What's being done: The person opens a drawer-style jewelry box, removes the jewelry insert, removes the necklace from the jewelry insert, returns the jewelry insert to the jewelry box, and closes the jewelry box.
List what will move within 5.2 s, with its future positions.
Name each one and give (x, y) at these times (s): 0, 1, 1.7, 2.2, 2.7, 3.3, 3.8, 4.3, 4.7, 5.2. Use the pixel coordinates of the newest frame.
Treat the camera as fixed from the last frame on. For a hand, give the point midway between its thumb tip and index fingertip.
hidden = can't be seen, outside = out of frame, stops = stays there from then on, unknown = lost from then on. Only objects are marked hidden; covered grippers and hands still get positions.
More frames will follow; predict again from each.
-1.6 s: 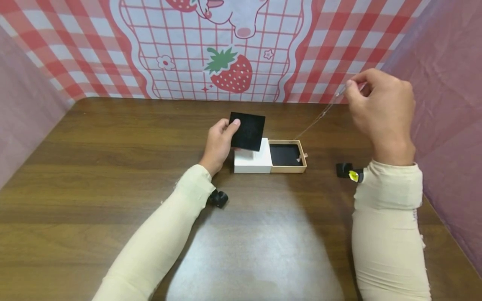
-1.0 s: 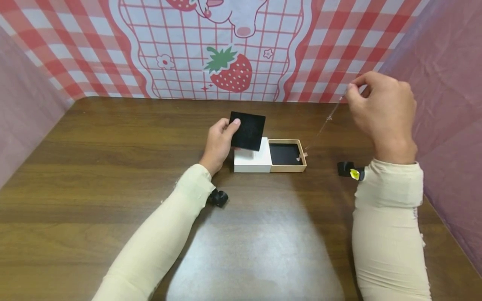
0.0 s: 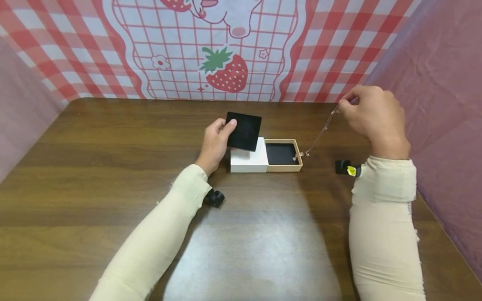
thin silver necklace: (325, 130) (319, 135) (319, 140) (318, 143) (315, 146) (312, 149) (310, 150) stops
right hand: (347, 102) (340, 110) (339, 120) (340, 123) (335, 127) (327, 134) (322, 141) (323, 144) (324, 145) (318, 147)

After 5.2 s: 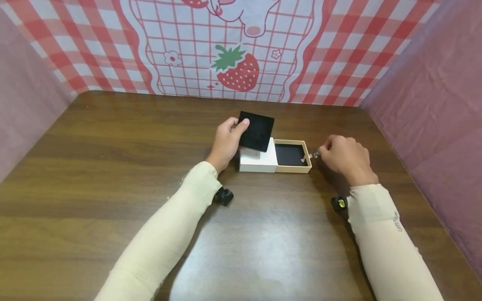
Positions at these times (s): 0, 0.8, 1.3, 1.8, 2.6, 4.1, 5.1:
black square jewelry insert: (256, 131) (255, 131) (255, 131) (255, 132) (257, 132) (271, 139) (275, 137)
left hand: (251, 125) (251, 125) (251, 124) (251, 126) (253, 127) (266, 128) (267, 131)
right hand: (328, 149) (317, 152) (314, 155) stops

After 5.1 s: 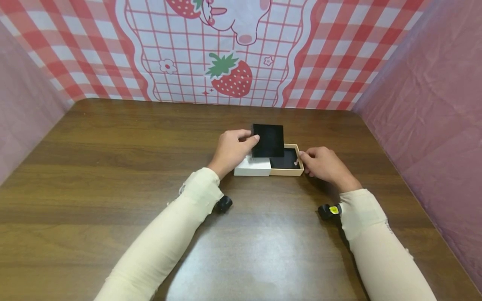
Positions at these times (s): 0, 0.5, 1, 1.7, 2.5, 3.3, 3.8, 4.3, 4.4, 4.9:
black square jewelry insert: (267, 140) (271, 144) (274, 147) (276, 150) (278, 150) (284, 153) stops
left hand: (260, 135) (264, 136) (264, 139) (269, 144) (271, 145) (276, 148) stops

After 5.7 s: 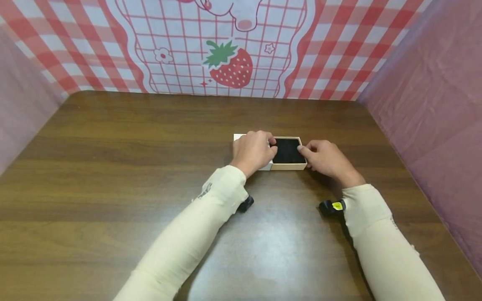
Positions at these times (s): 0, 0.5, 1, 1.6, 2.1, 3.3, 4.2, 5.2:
left hand: (280, 145) (278, 149) (279, 147) (271, 135) (263, 134) (241, 136) (240, 147) (241, 148)

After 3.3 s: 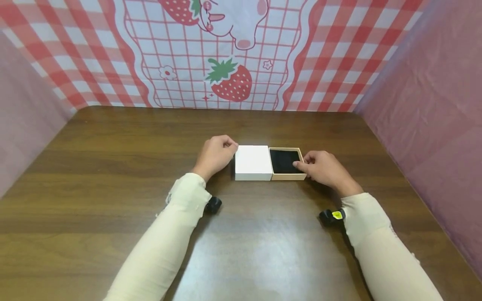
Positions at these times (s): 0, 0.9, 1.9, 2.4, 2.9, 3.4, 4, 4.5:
left hand: (241, 146) (241, 157) stops

